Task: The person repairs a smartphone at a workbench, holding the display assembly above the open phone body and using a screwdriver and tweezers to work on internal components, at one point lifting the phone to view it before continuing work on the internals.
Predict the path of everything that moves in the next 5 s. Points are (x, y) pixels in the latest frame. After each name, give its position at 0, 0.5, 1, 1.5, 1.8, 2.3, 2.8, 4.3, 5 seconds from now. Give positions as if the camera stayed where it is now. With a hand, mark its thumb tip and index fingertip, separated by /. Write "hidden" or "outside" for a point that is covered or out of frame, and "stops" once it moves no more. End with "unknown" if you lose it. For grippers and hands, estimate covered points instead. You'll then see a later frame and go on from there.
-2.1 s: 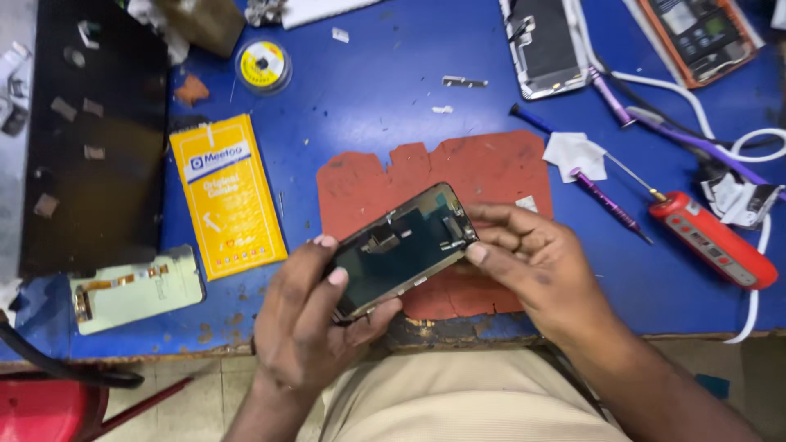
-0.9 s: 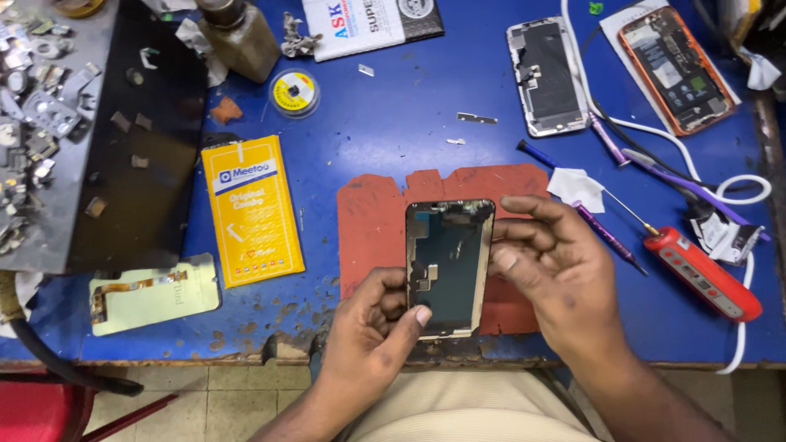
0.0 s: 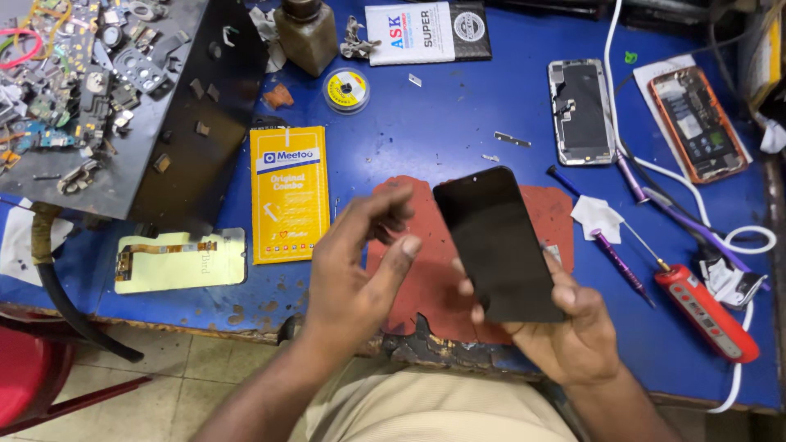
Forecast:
black phone display assembly: (497, 246) (486, 264) (499, 262) (474, 269) (468, 276) (433, 280) (392, 273) (298, 245) (432, 240)
open orange phone body: (695, 124) (695, 124) (695, 124) (695, 124) (695, 124) (695, 124) (695, 119) (523, 292) (462, 301)
left hand: (419, 245)/(413, 202) (442, 224)/(451, 199) (382, 198)/(399, 195) (409, 260)/(439, 240) (418, 252)/(439, 247) (368, 256)/(384, 252) (318, 264)/(335, 246) (201, 272)/(227, 251) (358, 234)/(376, 216)
right hand: (554, 293)/(487, 249) (553, 278)/(469, 263) (572, 285)/(489, 263) (493, 320)/(485, 273) (495, 318)/(484, 281) (480, 335)/(478, 276) (673, 154)/(728, 106) (531, 341)/(555, 265) (513, 300)/(537, 237)

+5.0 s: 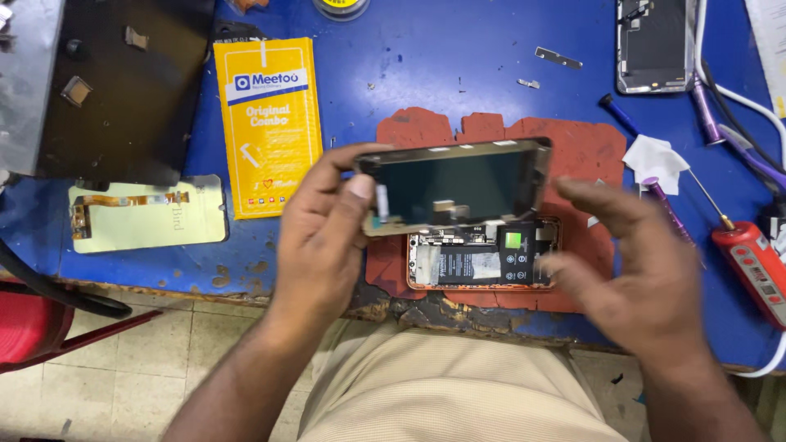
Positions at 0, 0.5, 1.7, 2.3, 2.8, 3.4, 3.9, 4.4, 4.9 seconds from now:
black phone display assembly: (452, 187) (512, 217) (435, 332) (424, 356) (427, 349) (432, 347) (428, 332) stops
left hand: (360, 178)/(382, 155) (421, 246)/(443, 217) (433, 325)/(391, 233) (439, 327)/(396, 275) (442, 327)/(394, 271) (449, 337)/(406, 273) (446, 331)/(398, 255) (446, 329)/(398, 254) (444, 333)/(398, 262)
right hand: (542, 255)/(581, 183) (595, 206)/(598, 195) (512, 247)/(506, 227) (444, 258)/(442, 238) (445, 259)/(443, 239) (461, 283)/(440, 238) (461, 275)/(439, 242) (455, 259)/(454, 232) (443, 260)/(443, 243)

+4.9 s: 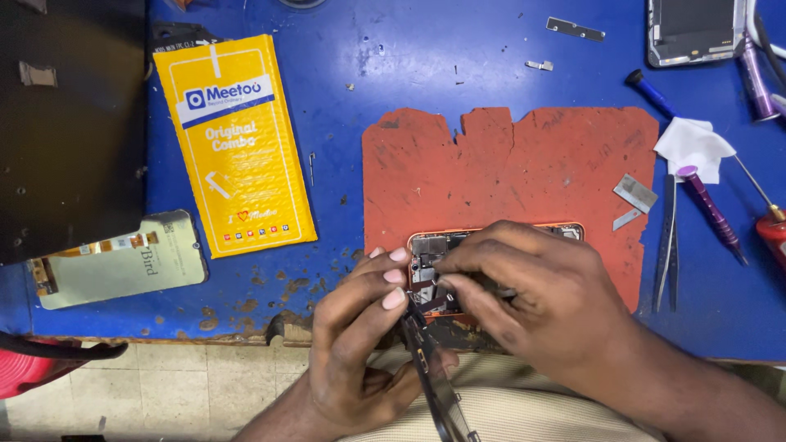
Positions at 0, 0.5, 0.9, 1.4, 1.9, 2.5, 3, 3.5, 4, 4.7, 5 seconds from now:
right hand: (450, 282)/(448, 264) (454, 284)/(455, 264) (450, 281)/(451, 264) (450, 285)/(447, 267) (461, 290)/(447, 260) (458, 281)/(452, 258) (456, 281)/(450, 258) (468, 314)/(450, 263) (478, 324)/(452, 264) (467, 297)/(447, 260) (572, 258)/(573, 240)

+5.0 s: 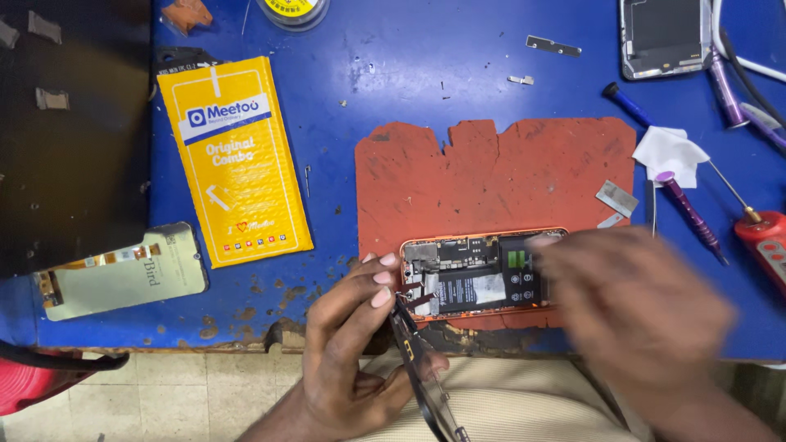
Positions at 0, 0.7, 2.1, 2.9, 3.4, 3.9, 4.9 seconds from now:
black phone display assembly: (424, 373) (477, 243) (487, 216) (509, 222) (505, 225) (507, 226) (502, 232)
metal tweezers: (652, 211) (652, 211) (652, 211) (652, 211) (652, 211) (537, 270) (539, 256)
left hand: (447, 360)/(386, 299) (447, 338)/(430, 221) (416, 266)/(436, 216) (418, 285)/(447, 241) (408, 281)/(440, 245) (403, 287)/(453, 251) (418, 292)/(461, 256)
right hand: (557, 260)/(557, 243) (610, 250)/(627, 232) (559, 188)/(565, 171) (608, 212)/(621, 180) (670, 259)/(697, 216) (549, 274)/(559, 263) (542, 262)/(554, 245)

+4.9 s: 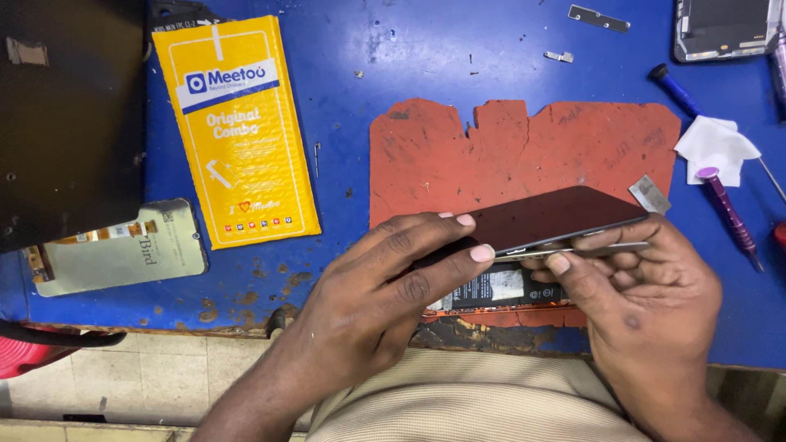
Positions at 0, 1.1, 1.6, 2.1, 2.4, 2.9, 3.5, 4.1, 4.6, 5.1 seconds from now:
metal tweezers: (565, 252) (566, 268) (564, 266) (564, 267) (567, 269) (562, 268) (560, 273) (563, 275) (582, 277) (575, 291)
left hand: (433, 285)/(486, 250) (416, 277)/(405, 275) (429, 289)/(414, 273) (426, 291)/(419, 282) (428, 291)/(423, 285) (428, 293)/(426, 282) (424, 295)/(421, 268) (427, 296)/(423, 286) (427, 298)/(423, 287) (428, 290)/(420, 288)
right hand: (566, 257)/(580, 241) (568, 275)/(592, 266) (565, 270)/(593, 262) (568, 273)/(594, 264) (570, 274)/(599, 263) (562, 275)/(591, 262) (564, 278)/(587, 267) (563, 280)/(589, 270) (579, 277)/(618, 268) (627, 294)/(663, 278)

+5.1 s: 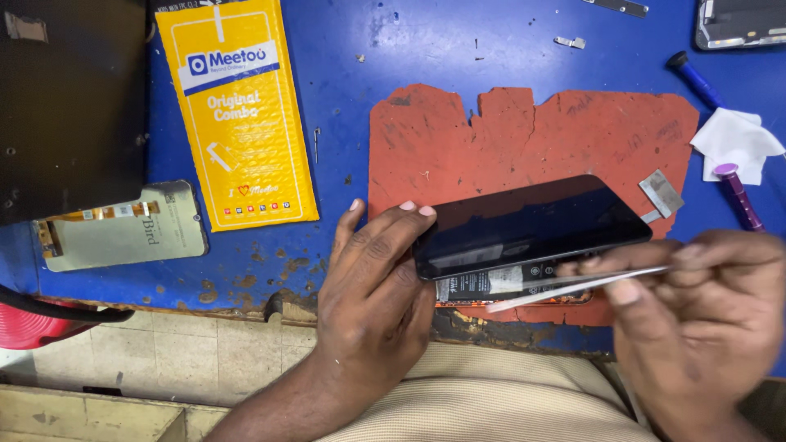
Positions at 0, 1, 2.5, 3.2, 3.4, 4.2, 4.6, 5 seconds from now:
black phone display assembly: (531, 226) (531, 227) (530, 225) (517, 230) (520, 232) (549, 229) stops
metal tweezers: (577, 289) hidden hidden (607, 317) (590, 317) (537, 317) (529, 303) (525, 307)
left hand: (425, 281)/(417, 278) (424, 284)/(421, 274) (425, 276)/(421, 272) (444, 274)/(409, 257) (446, 273)/(439, 224) (451, 252)/(476, 221) (452, 254)/(481, 223) (451, 257)/(481, 226)
right hand: (632, 294)/(671, 278) (497, 311)/(483, 281) (542, 329)/(515, 292) (599, 253)/(605, 236) (603, 263)/(620, 245) (528, 291)/(508, 259) (518, 293)/(505, 257) (518, 292)/(500, 257)

